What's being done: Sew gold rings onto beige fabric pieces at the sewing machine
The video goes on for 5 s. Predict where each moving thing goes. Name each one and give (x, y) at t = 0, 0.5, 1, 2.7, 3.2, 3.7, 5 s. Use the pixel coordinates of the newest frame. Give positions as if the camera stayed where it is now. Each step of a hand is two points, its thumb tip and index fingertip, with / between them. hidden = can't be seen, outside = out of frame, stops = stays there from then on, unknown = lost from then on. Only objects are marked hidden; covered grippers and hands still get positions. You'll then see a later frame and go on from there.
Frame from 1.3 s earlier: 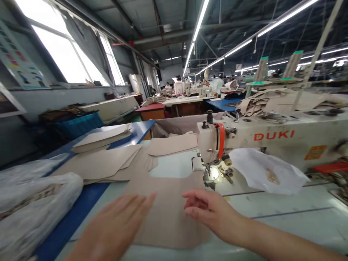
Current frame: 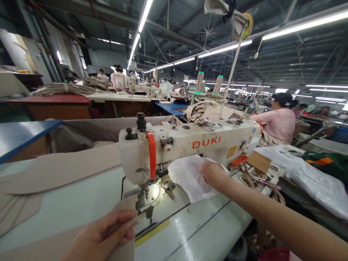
beige fabric panel: (71, 243) (47, 251) outside outside stops
small gold ring: hidden hidden (144, 221) (127, 228) (124, 234) (121, 241) (131, 224)
small beige fabric tab: hidden hidden hidden (119, 231) (118, 239) (122, 241) (129, 227)
left hand: (131, 226)/(132, 219) (133, 230)/(134, 224) (129, 239)/(132, 244) (121, 217)/(128, 222) unknown
right hand: (199, 176)/(202, 175) (208, 172)/(201, 172) (144, 225)/(141, 224) (123, 233)/(134, 224) (121, 241)/(130, 228) (119, 245)/(131, 235) (134, 228)/(133, 231)

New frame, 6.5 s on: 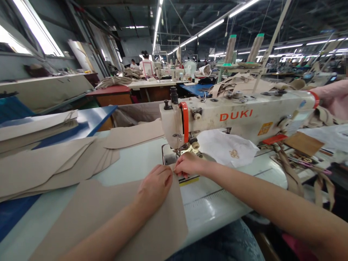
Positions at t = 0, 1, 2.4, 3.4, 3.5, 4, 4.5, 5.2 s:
beige fabric panel: (114, 221) (121, 207) (118, 206) (136, 182) (136, 181) (136, 185) (132, 190) (134, 186)
left hand: (171, 174)/(173, 179) (172, 173)/(174, 179) (172, 174)/(178, 176) (178, 159)/(182, 160) (178, 158)/(182, 160) (177, 159)/(181, 159) (176, 164)/(180, 160) (177, 162)/(180, 158)
right hand: (175, 173)/(177, 175) (177, 195)/(178, 195) (177, 186)/(176, 185) (183, 170)/(182, 169) (183, 170)/(182, 168) (182, 171)/(182, 169) (182, 177)/(183, 175) (183, 173)/(183, 172)

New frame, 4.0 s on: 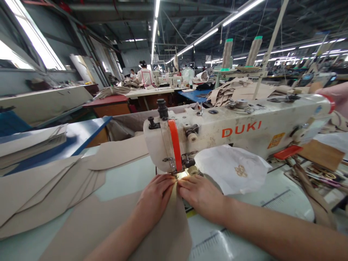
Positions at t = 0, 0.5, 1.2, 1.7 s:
beige fabric panel: (117, 231) (112, 238) (114, 232) (113, 241)
right hand: (181, 199)/(180, 196) (181, 208)/(181, 204) (181, 203)/(181, 200) (181, 204)/(180, 201)

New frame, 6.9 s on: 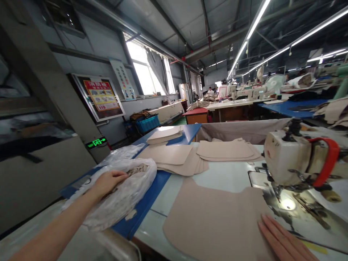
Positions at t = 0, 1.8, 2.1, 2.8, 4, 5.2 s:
beige fabric panel: hidden hidden hidden (231, 192) (219, 198) (219, 198)
small gold ring: hidden hidden hidden hidden (276, 208) (267, 202)
small beige fabric tab: hidden hidden hidden hidden (267, 205) (261, 199)

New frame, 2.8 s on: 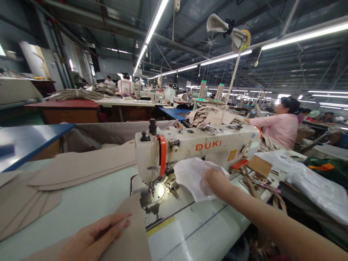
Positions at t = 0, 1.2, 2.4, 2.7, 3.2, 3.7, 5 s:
beige fabric panel: (87, 243) outside stops
small gold ring: hidden (139, 226) (131, 225) (128, 224) (125, 234) stops
small beige fabric tab: hidden (132, 228) (123, 228) (123, 226) (121, 239) (125, 232) (128, 232)
left hand: (125, 222)/(127, 220) (128, 231)/(132, 234) (123, 218)/(125, 229) (121, 218)/(128, 223) (130, 234)/(120, 236) (120, 239)/(119, 240) (121, 241)/(117, 243)
right hand: (209, 179)/(206, 181) (138, 230)/(140, 226) (129, 227)/(134, 225) (127, 224)/(133, 222) (120, 240)/(127, 232) (129, 240)/(127, 238) (132, 234)/(131, 236)

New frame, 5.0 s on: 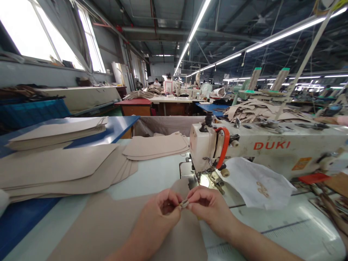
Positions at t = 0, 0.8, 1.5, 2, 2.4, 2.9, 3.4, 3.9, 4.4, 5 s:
beige fabric panel: (130, 228) (130, 228) (130, 228) (132, 240) (134, 244) (134, 248) (137, 245) (136, 246) (137, 239) (141, 233)
small beige fabric tab: (185, 204) (184, 203) (188, 209) (192, 202) hidden hidden hidden hidden hidden hidden
left hand: (180, 209)/(178, 210) (183, 204)/(178, 203) (185, 209)/(181, 208) (181, 213)/(185, 192) (189, 205)/(191, 207) (189, 202)/(192, 209) (192, 202)/(195, 208) (192, 202)/(194, 209) (192, 202)/(194, 209) (193, 199)/(196, 205)
right hand: (188, 207)/(188, 209) (189, 206)/(190, 205) (191, 208)/(192, 216) (193, 204)/(196, 206) (192, 202)/(194, 205) (198, 199)/(197, 204) (201, 208)/(198, 209) (212, 228)/(211, 226) (197, 231)/(199, 230) (198, 234)/(199, 234)

